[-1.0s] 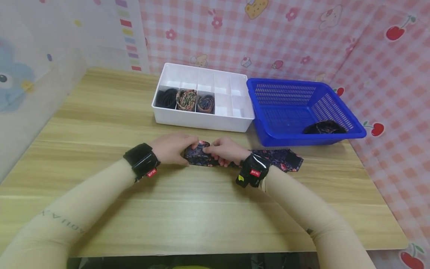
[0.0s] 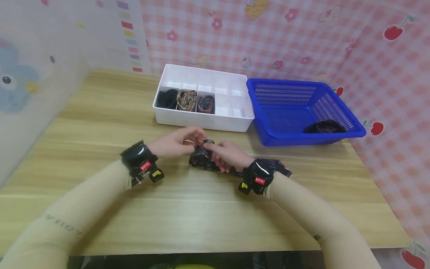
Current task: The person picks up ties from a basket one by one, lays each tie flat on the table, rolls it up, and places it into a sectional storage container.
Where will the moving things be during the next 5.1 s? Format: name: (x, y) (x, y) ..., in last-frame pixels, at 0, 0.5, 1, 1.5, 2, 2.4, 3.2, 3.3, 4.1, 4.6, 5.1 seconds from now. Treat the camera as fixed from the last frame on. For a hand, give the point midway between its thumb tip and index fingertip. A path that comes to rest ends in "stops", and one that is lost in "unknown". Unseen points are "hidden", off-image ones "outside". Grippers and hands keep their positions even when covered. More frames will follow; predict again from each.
dark navy floral tie: (204, 157) (212, 160) (204, 160) (200, 155) (222, 160) (232, 162) (198, 154) (195, 153) (229, 157) (220, 166) (216, 166)
left hand: (201, 143) (204, 159) (196, 162) (194, 150) (221, 153) (227, 161) (193, 150) (191, 148) (233, 147) (228, 151) (216, 163)
right hand: (208, 153) (221, 157) (211, 155) (204, 149) (228, 153) (235, 159) (205, 149) (202, 146) (238, 153) (230, 157) (225, 164)

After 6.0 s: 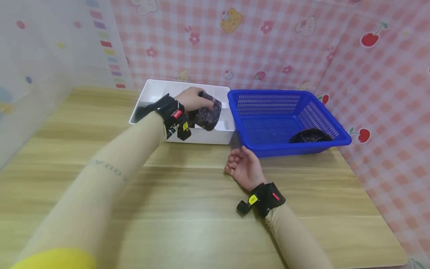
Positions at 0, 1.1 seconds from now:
left hand: (210, 108) (209, 118)

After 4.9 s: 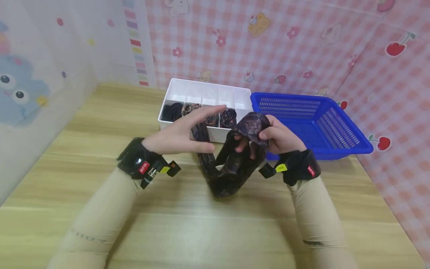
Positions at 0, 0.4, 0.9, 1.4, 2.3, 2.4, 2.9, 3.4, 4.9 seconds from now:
dark brown paisley tie: (235, 158) (262, 151) (253, 164) (232, 162) (230, 181) (230, 183) (215, 162) (214, 167) (213, 170)
left hand: (223, 125) (251, 151) (183, 196) (127, 184) (133, 155) (130, 144) (127, 146) unknown
right hand: (245, 133) (277, 152) (312, 153) (329, 154) (295, 183) (299, 177) (297, 163) (298, 163) (317, 169)

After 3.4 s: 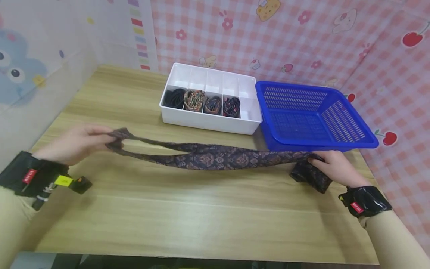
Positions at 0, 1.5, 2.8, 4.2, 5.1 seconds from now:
dark brown paisley tie: (215, 158) (215, 160) (230, 161) (227, 160) (226, 160)
right hand: (301, 156) (319, 163) (328, 166) (259, 169) (276, 169)

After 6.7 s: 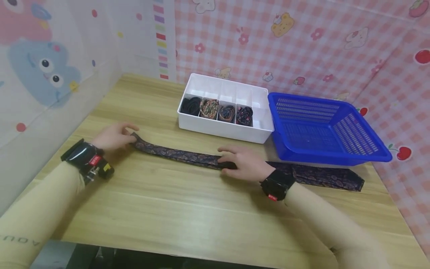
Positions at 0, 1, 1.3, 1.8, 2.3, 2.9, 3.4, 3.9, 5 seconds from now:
dark brown paisley tie: (218, 162) (253, 166) (254, 166) (255, 167) (264, 168) (270, 169) stops
left hand: (141, 134) (171, 147) (163, 153) (161, 150) (186, 146) (187, 160) (181, 155) (188, 149) (197, 157)
right hand: (217, 164) (179, 157) (179, 160) (179, 161) (189, 147) (202, 153) (199, 156) (197, 152) (210, 158)

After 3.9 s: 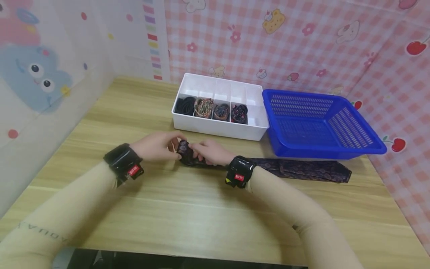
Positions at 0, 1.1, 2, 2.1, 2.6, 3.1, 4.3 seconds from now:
dark brown paisley tie: (262, 166) (264, 166) (221, 162) (220, 161) (210, 160) (224, 162) (237, 162)
left hand: (183, 149) (192, 156) (211, 163) (211, 163) (207, 156) (220, 155) (234, 144)
right hand: (193, 152) (206, 157) (228, 161) (228, 161) (216, 156) (228, 158) (242, 152)

